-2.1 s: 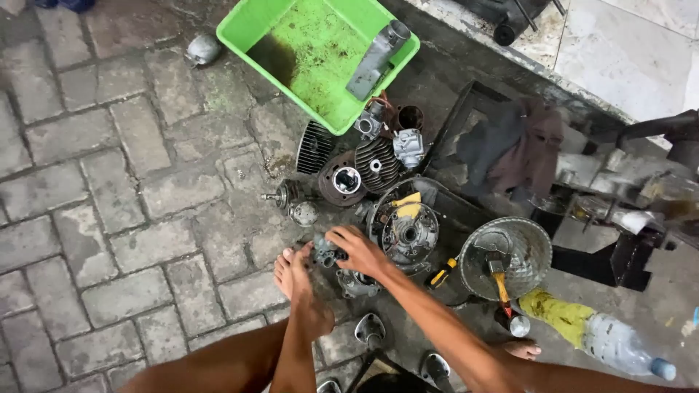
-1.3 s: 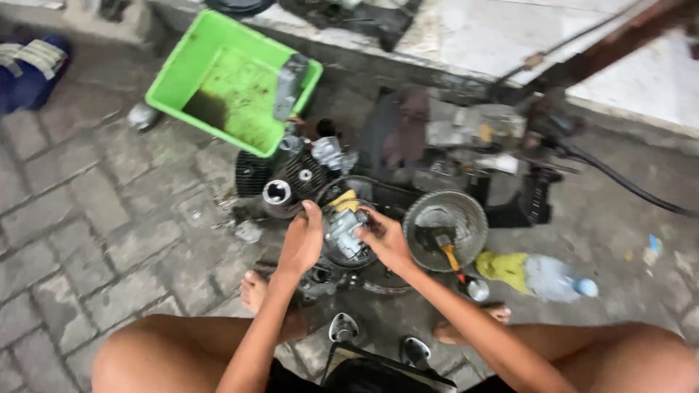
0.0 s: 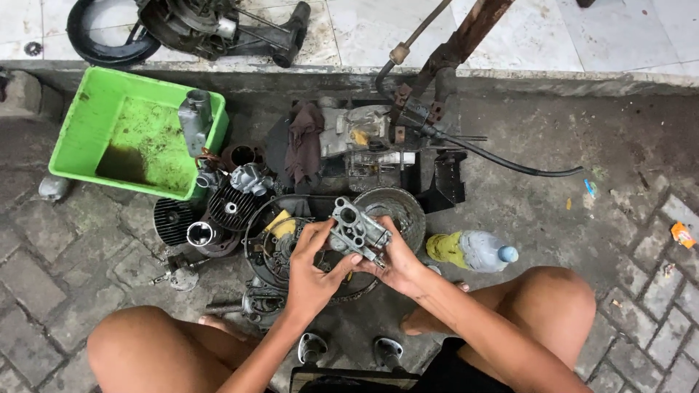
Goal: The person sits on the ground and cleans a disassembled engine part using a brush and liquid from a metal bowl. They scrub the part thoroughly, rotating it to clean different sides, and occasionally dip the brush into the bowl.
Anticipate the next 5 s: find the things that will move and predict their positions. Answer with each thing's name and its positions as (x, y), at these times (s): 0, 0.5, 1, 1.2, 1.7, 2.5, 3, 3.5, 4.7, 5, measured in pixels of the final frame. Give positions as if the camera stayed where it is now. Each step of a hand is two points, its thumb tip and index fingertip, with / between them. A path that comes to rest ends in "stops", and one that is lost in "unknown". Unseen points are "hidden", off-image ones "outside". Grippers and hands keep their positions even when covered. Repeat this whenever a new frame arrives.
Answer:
grey metal carburetor: (358, 230) (350, 231) (337, 240) (330, 242) (328, 236) (332, 239) (333, 242) (334, 238) (343, 239) (341, 242)
left hand: (353, 253)/(332, 216) (353, 246)/(328, 220) (332, 224)/(320, 227) (327, 224)/(325, 227) (320, 222)/(315, 228) (303, 215)/(331, 201) (306, 218)/(335, 204) (304, 215)/(340, 206) (349, 227)/(319, 234) (350, 227)/(320, 238)
right hand: (372, 211)/(364, 235) (360, 210)/(357, 234) (334, 226)/(348, 236) (340, 244)/(357, 247) (344, 241)/(359, 220) (346, 250)/(353, 224) (342, 259)/(353, 229) (346, 254)/(357, 227) (358, 243)/(364, 218) (355, 250)/(361, 226)

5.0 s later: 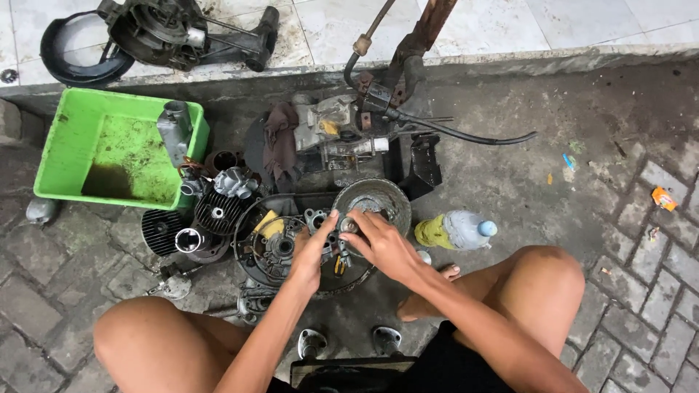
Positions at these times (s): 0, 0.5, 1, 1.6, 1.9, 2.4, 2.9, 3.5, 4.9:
grey metal carburetor: (329, 230) (332, 251) (329, 268) (333, 277) (334, 271) (332, 270) (320, 275) (307, 276) (319, 241)
yellow and black screwdriver: (340, 261) (340, 261) (340, 261) hidden hidden hidden (335, 272) (330, 285) (340, 267)
left hand: (336, 214)/(309, 230) (347, 215)/(317, 229) (342, 242)/(328, 252) (346, 258)/(334, 267) (349, 254)/(332, 264) (347, 251)/(325, 265) (320, 256)/(326, 263) (304, 262)/(301, 261) (307, 223)/(317, 226)
right hand: (343, 236)/(347, 212) (352, 246)/(348, 241) (341, 270)/(345, 270) (337, 279)/(342, 276) (340, 277)/(343, 269) (337, 280)/(340, 285) (326, 300)/(333, 302) (331, 324)/(329, 316) (347, 271)/(352, 288)

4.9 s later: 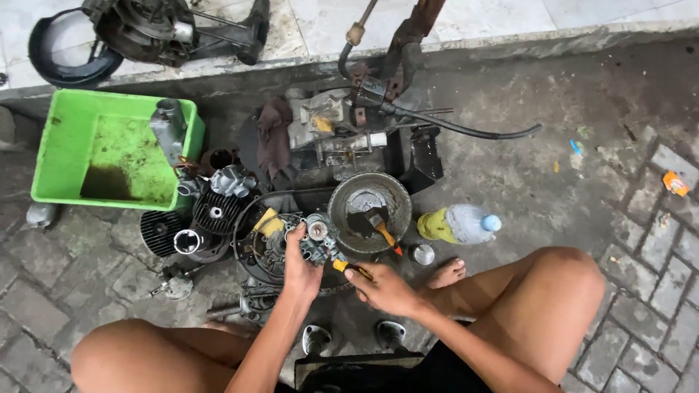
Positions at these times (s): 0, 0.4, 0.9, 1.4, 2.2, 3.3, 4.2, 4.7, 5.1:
grey metal carburetor: (318, 240) (312, 243) (308, 253) (319, 261) (332, 275) (365, 306) (359, 296) (354, 282) (350, 279)
yellow and black screwdriver: (341, 265) (348, 267) (379, 245) (369, 240) (377, 239) (383, 250) (367, 245) (344, 237) (360, 228)
left hand: (304, 222)/(316, 224) (295, 229)/(314, 225) (292, 239)/(311, 232) (305, 246)/(324, 242) (320, 256)/(341, 253) (358, 302)/(379, 282) (344, 281)/(364, 274) (345, 263)/(357, 257) (334, 257)/(357, 253)
right hand: (348, 270)/(353, 287) (352, 284)/(347, 280) (365, 252)/(360, 238) (366, 225)/(360, 234) (375, 219)/(365, 225) (401, 186)/(390, 209) (356, 219)/(346, 227) (352, 251)/(345, 240) (364, 232)/(348, 247)

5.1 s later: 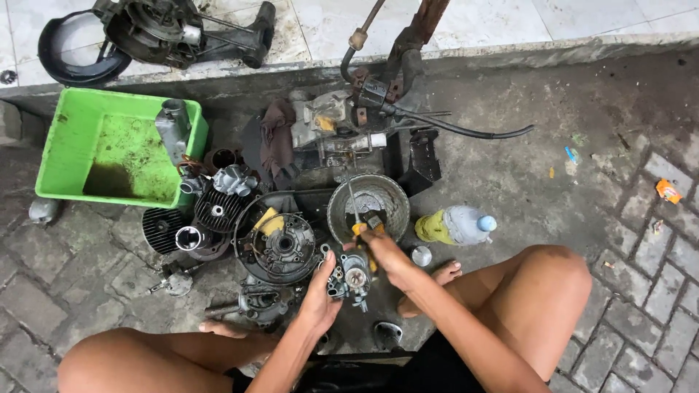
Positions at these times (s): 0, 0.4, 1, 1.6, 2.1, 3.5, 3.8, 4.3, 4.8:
grey metal carburetor: (348, 276) (342, 266) (332, 253) (351, 250) (350, 250) (344, 260) (346, 258) (347, 259) (338, 270)
yellow and black screwdriver: (358, 227) (367, 219) (368, 229) (361, 231) (360, 248) (366, 246) (366, 240) stops
left hand: (333, 254)/(355, 252) (323, 246)/(325, 243) (306, 227)/(306, 229) (328, 250)/(331, 228) (332, 251)/(326, 228) (326, 237)/(316, 236) (326, 245)/(317, 246) (326, 245)/(319, 253) (339, 234)/(311, 244)
right hand: (362, 231)/(347, 246) (368, 222)/(358, 234) (349, 234)/(355, 247) (349, 239)/(345, 248) (351, 251)/(352, 263) (356, 257)/(359, 267) (365, 250)/(370, 257) (362, 247)/(369, 253) (350, 254)/(357, 263)

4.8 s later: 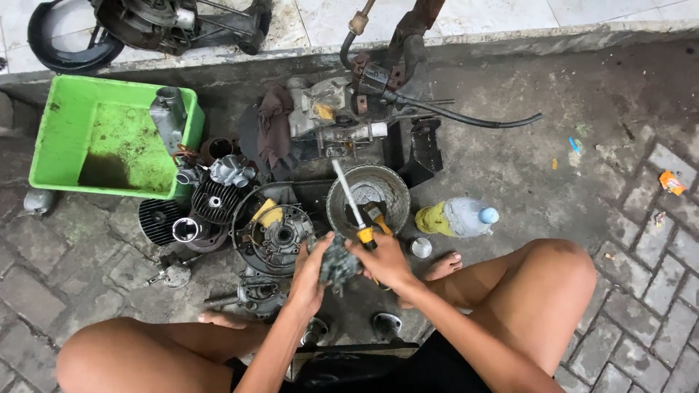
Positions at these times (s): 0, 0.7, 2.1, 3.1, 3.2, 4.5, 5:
grey metal carburetor: (337, 263) (335, 255) (324, 277) (317, 264) (319, 263) (341, 239) (349, 223)
yellow and black screwdriver: (364, 230) (369, 228) (353, 272) (334, 257) (341, 267) stops
orange-handled paintbrush: (379, 219) (379, 219) (379, 219) (379, 219) (379, 219) (380, 220) (394, 200)
left hand: (339, 227)/(310, 236) (324, 243)/(315, 232) (323, 255)/(319, 265) (312, 245)/(300, 262) (314, 244)/(302, 261) (328, 221)/(336, 227) (338, 193)/(337, 202)
right hand: (349, 247)/(357, 256) (350, 233)/(354, 248) (351, 290)/(350, 288) (333, 270)/(336, 259) (341, 269)/(343, 261) (382, 220)/(378, 223) (407, 194)/(390, 200)

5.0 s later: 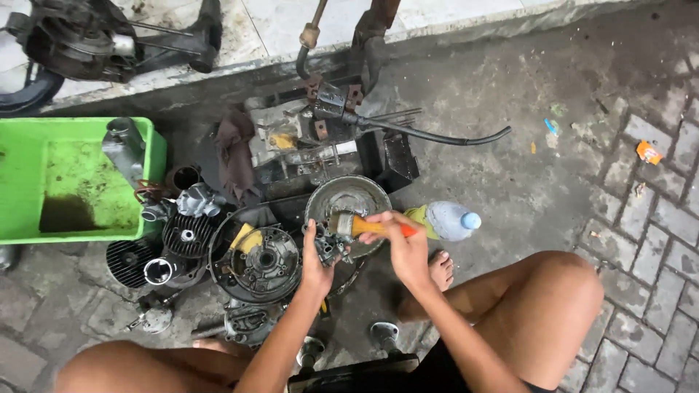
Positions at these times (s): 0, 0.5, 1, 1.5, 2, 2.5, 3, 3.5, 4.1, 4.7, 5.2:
grey metal carburetor: (330, 243) (325, 243) (319, 240) (310, 235) (307, 236) (304, 234) (308, 239) (303, 251) (318, 275) (326, 270) (331, 272)
orange-handled paintbrush: (369, 226) (358, 236) (352, 253) (337, 260) (342, 261) (352, 229) (367, 210) (372, 214) (362, 227) (360, 231) (365, 226)
left hand: (314, 215)/(316, 221) (314, 227)/(308, 228) (292, 211)/(311, 215) (282, 220)/(322, 221) (286, 220)/(288, 228) (280, 219)/(291, 230) (284, 227)/(310, 229) (284, 237)/(323, 238) (282, 235)/(334, 266) (292, 245)/(303, 241) (305, 234)/(311, 237)
right hand: (384, 213)/(367, 220) (351, 233)/(340, 231) (339, 253)/(330, 246) (320, 259)/(315, 248) (331, 262)/(319, 256) (351, 225)/(341, 219) (369, 204)/(360, 202) (374, 205)/(361, 201) (364, 218)/(352, 219) stops

